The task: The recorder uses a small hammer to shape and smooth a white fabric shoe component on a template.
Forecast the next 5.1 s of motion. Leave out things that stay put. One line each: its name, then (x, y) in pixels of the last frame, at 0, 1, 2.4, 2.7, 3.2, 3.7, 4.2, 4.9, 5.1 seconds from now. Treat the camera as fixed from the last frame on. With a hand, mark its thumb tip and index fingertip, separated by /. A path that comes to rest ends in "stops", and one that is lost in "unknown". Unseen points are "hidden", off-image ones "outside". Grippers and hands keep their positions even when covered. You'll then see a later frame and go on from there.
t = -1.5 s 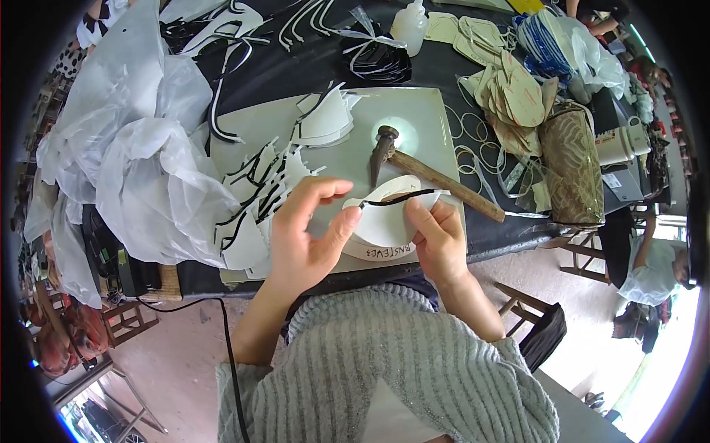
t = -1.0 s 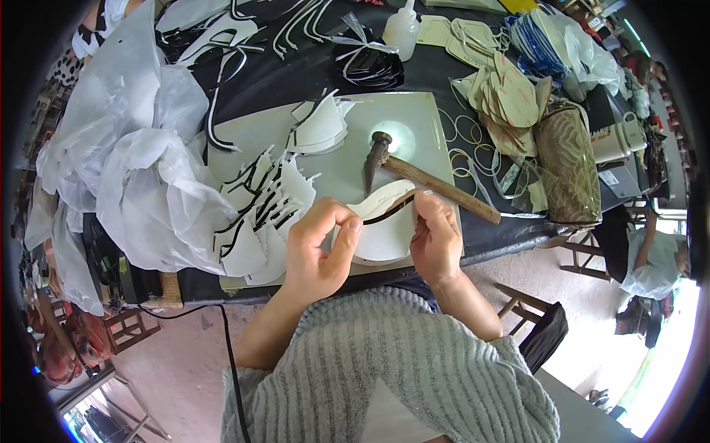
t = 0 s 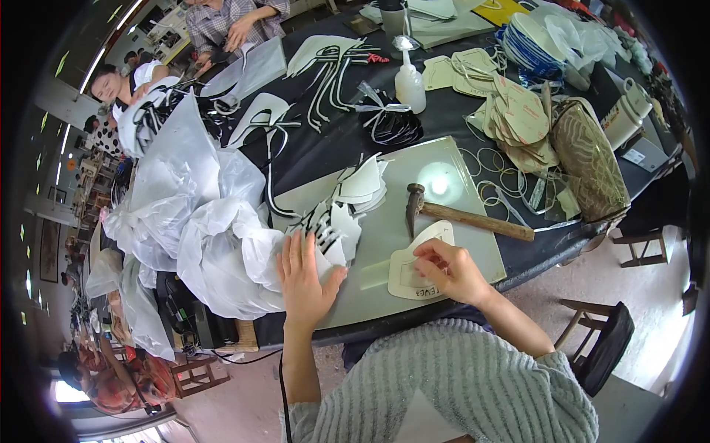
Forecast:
small wooden-handled hammer: (457, 216) (457, 216) (481, 202) (474, 221) (462, 208) (462, 206) (462, 207) (456, 225) (457, 226)
white fabric shoe piece with black trim: (318, 261) (351, 161) (380, 261) (410, 259) (419, 247) (432, 255) stops
cream template with handwritten lettering: (417, 266) (417, 266) (417, 266) (417, 266) (417, 266) (417, 266) (417, 266) (433, 258) (432, 259)
left hand: (343, 269)/(311, 236) (345, 182)/(340, 169) (380, 264)/(377, 265) (404, 262)/(399, 250) (416, 251)/(410, 232) (427, 260)/(421, 243) (427, 259)/(420, 242) (430, 262)/(419, 246) (416, 260)/(404, 245)
right hand: (420, 264)/(420, 256) (406, 241)/(399, 236) (482, 219)/(492, 219) (479, 235)/(486, 248) (453, 210)/(453, 223) (454, 209)/(454, 225) (453, 210)/(452, 225) (447, 232)/(450, 246) (448, 233)/(451, 247)

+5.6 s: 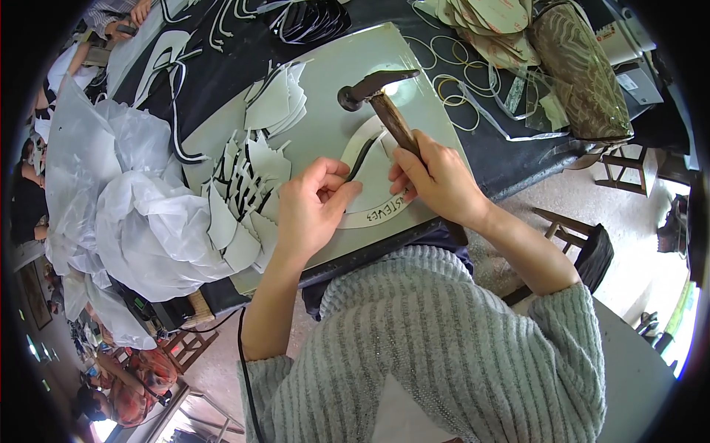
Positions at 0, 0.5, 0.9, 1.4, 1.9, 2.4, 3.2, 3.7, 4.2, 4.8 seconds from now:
small wooden-handled hammer: (404, 137) (407, 137) (423, 129) (419, 129) (412, 132) (400, 142) (404, 143) (439, 123) (439, 121) (439, 162)
white fabric shoe piece with black trim: (373, 177) (373, 174) (379, 176) (376, 181) (375, 177) (370, 179) (383, 166) (387, 185) (364, 193) (378, 196)
cream template with handwritten lettering: (375, 182) (375, 181) (378, 181) (378, 185) (376, 182) (368, 183) (375, 196) stops
left hand: (356, 186)/(343, 176) (360, 186)/(344, 178) (358, 185)/(343, 165) (359, 188)/(343, 170) (358, 189)/(341, 171) (349, 190)/(332, 172) (413, 226)/(380, 166) (424, 226)/(396, 159) (371, 211)/(356, 174) (366, 175)/(364, 170)
right hand: (395, 152)/(403, 165) (402, 148)/(403, 164) (407, 137)/(409, 150) (408, 135)/(409, 151) (406, 145)/(406, 163) (393, 157)/(399, 168) (396, 155)/(405, 164) (439, 134)/(453, 147) (438, 137)/(457, 139) (432, 173)/(456, 165)

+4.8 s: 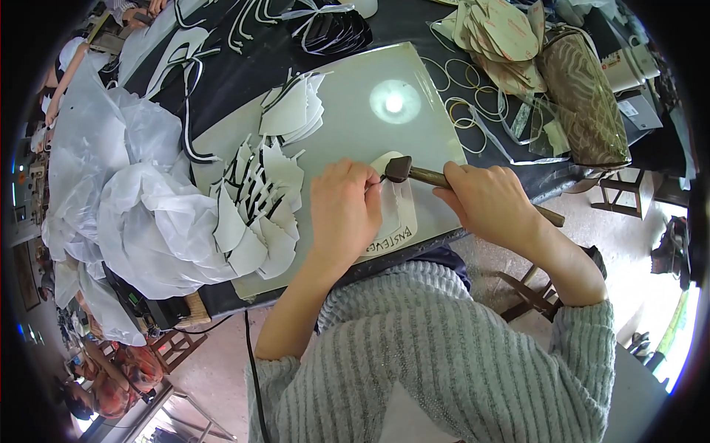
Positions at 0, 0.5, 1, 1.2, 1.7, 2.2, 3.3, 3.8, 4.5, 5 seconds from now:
small wooden-handled hammer: (446, 182) (449, 168) (446, 183) (449, 179) (450, 185) (449, 187) (441, 198) (442, 198) (446, 170) (443, 183)
left hand: (375, 189)/(374, 185) (378, 204)/(383, 189) (375, 202)/(379, 186) (376, 205)/(381, 192) (372, 205)/(374, 191) (375, 212)/(376, 196) (378, 210)/(379, 199) (373, 224)/(377, 207) (371, 228)/(374, 214) (375, 238)/(376, 213)
right hand: (439, 191)/(462, 185) (441, 181)/(463, 174) (438, 195)/(462, 185) (439, 192)/(463, 182) (438, 195)/(460, 186) (439, 195)/(462, 188) (429, 208)/(454, 201) (431, 208)/(454, 201) (444, 187)/(463, 184) (428, 190)/(433, 175)

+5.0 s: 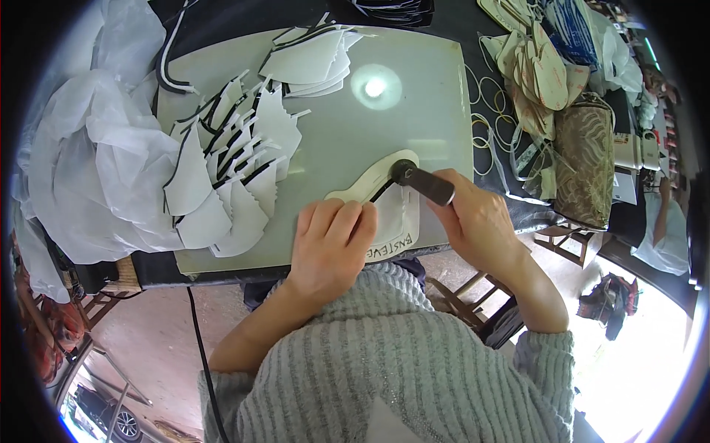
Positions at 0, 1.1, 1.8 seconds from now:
left hand: (358, 233)/(369, 207) (371, 214)/(377, 194) (373, 227)/(382, 195)

